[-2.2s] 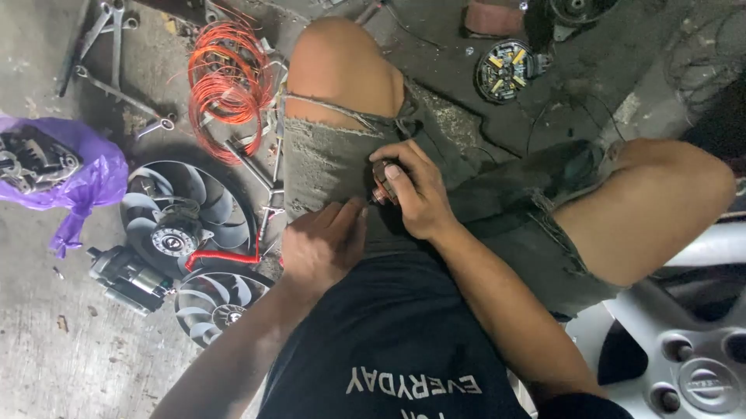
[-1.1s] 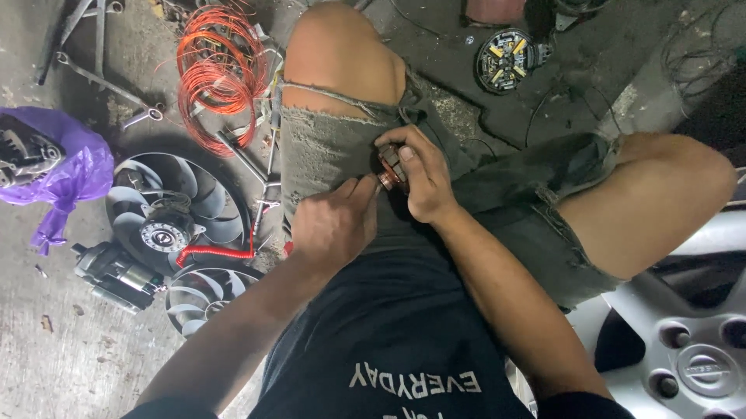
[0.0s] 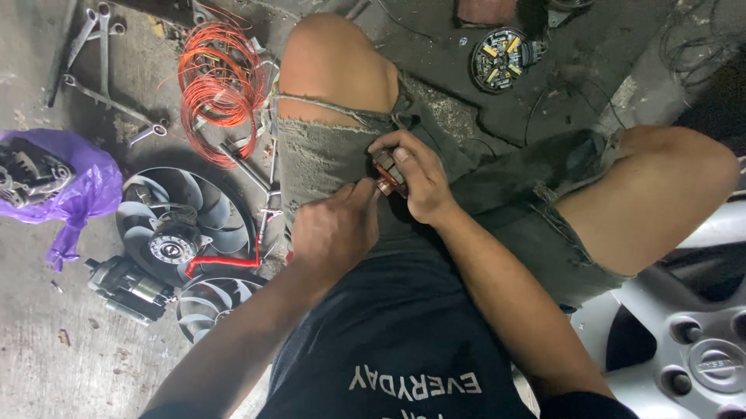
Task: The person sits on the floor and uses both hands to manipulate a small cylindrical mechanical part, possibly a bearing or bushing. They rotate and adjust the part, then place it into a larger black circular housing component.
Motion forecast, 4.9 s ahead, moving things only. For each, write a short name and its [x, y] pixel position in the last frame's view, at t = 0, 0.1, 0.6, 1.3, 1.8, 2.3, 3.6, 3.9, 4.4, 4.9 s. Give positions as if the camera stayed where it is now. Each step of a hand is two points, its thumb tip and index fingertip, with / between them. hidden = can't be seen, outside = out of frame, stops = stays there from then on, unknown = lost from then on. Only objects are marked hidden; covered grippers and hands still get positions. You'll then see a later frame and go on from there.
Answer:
left hand: [360, 193]/[368, 196] [362, 197]/[367, 201] [367, 192]/[372, 199] [369, 194]/[374, 192] [371, 197]/[373, 194] [369, 195]/[370, 197] [376, 193]/[371, 196] [370, 190]/[363, 199] [376, 197]/[371, 194] [367, 203]/[372, 193]

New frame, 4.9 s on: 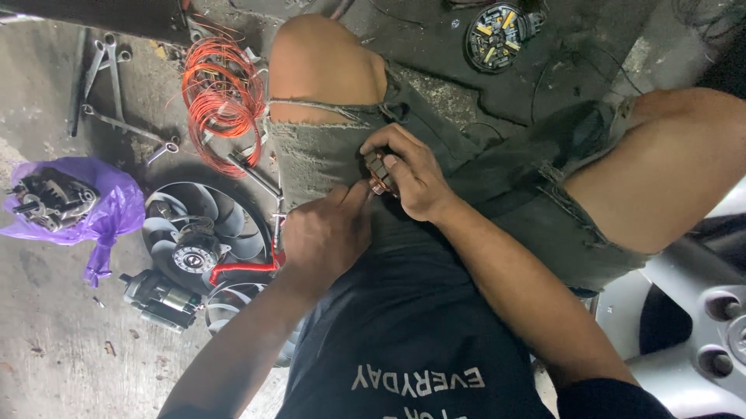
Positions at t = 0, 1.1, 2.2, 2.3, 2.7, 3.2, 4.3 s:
left hand: [359, 202]/[364, 191] [359, 206]/[365, 191] [352, 211]/[360, 196] [355, 201]/[357, 197] [366, 187]/[369, 190] [365, 193]/[371, 189] [358, 189]/[370, 187]

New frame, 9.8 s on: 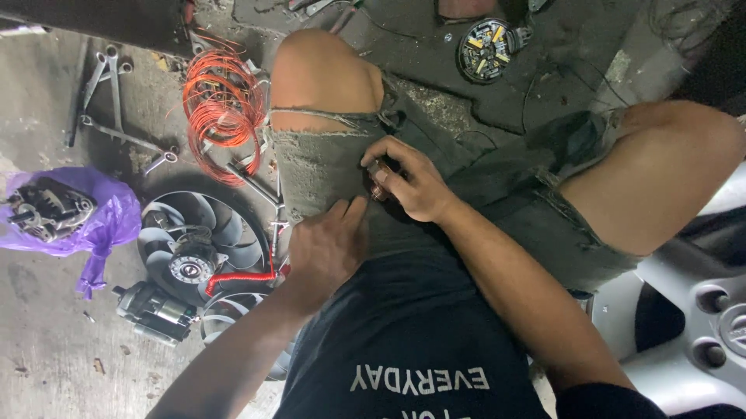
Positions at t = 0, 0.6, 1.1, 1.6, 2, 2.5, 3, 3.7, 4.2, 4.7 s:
left hand: [351, 224]/[359, 217] [355, 200]/[353, 209] [354, 210]/[358, 205] [360, 206]/[356, 210] [357, 203]/[362, 205] [360, 195]/[364, 200] [358, 200]/[355, 208] [357, 198]/[359, 201] [352, 201]/[358, 202] [341, 218]/[345, 218]
right hand: [378, 178]/[360, 169] [376, 182]/[357, 168] [378, 159]/[363, 163] [378, 163]/[362, 167] [380, 159]/[363, 161] [379, 158]/[361, 160] [380, 155]/[361, 156] [379, 160]/[358, 158] stops

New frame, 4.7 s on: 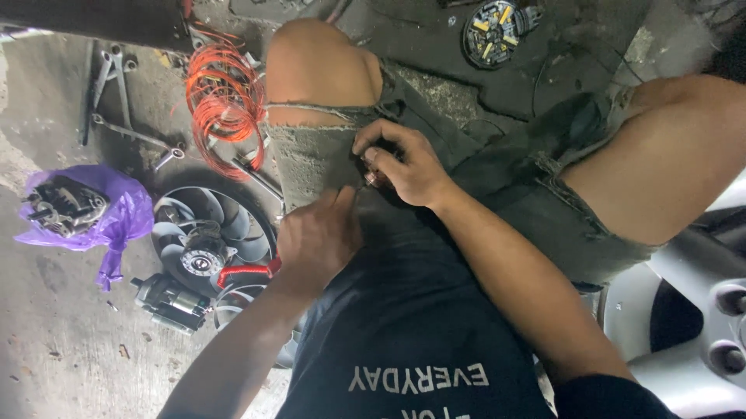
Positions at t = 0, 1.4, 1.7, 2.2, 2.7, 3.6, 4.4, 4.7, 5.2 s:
red-handled scraping tool: [275, 265] [282, 253] [281, 253] [281, 257] [290, 254] [295, 249] [291, 253] stops
left hand: [341, 211]/[345, 211] [361, 179]/[357, 192] [360, 183]/[356, 197] [359, 191]/[357, 202] [367, 185]/[363, 194] [373, 176]/[365, 192] [366, 183]/[359, 191] stops
right hand: [372, 152]/[351, 150] [372, 161]/[350, 152] [371, 161]/[351, 153] [375, 159]/[355, 152] [390, 150]/[368, 146] [388, 152]/[364, 144] [389, 151]/[365, 143] [386, 154]/[363, 147] [384, 155]/[362, 147]

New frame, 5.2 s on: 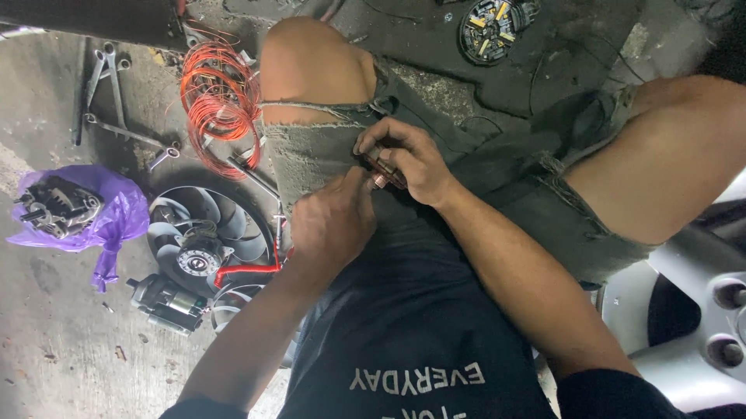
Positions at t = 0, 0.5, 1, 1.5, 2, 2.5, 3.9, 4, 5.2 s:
left hand: [365, 179]/[357, 193] [370, 181]/[359, 196] [367, 190]/[366, 201] [362, 204]/[362, 211] [372, 188]/[367, 200] [366, 187]/[368, 198] [355, 190]/[362, 188] [353, 192]/[362, 190] [354, 195]/[361, 197]
right hand: [384, 154]/[361, 146] [384, 156]/[365, 149] [378, 170]/[364, 160] [383, 159]/[378, 157] [383, 167]/[370, 157] [382, 167]/[370, 158] [380, 150]/[362, 147] [380, 150]/[362, 148] [378, 144]/[361, 143]

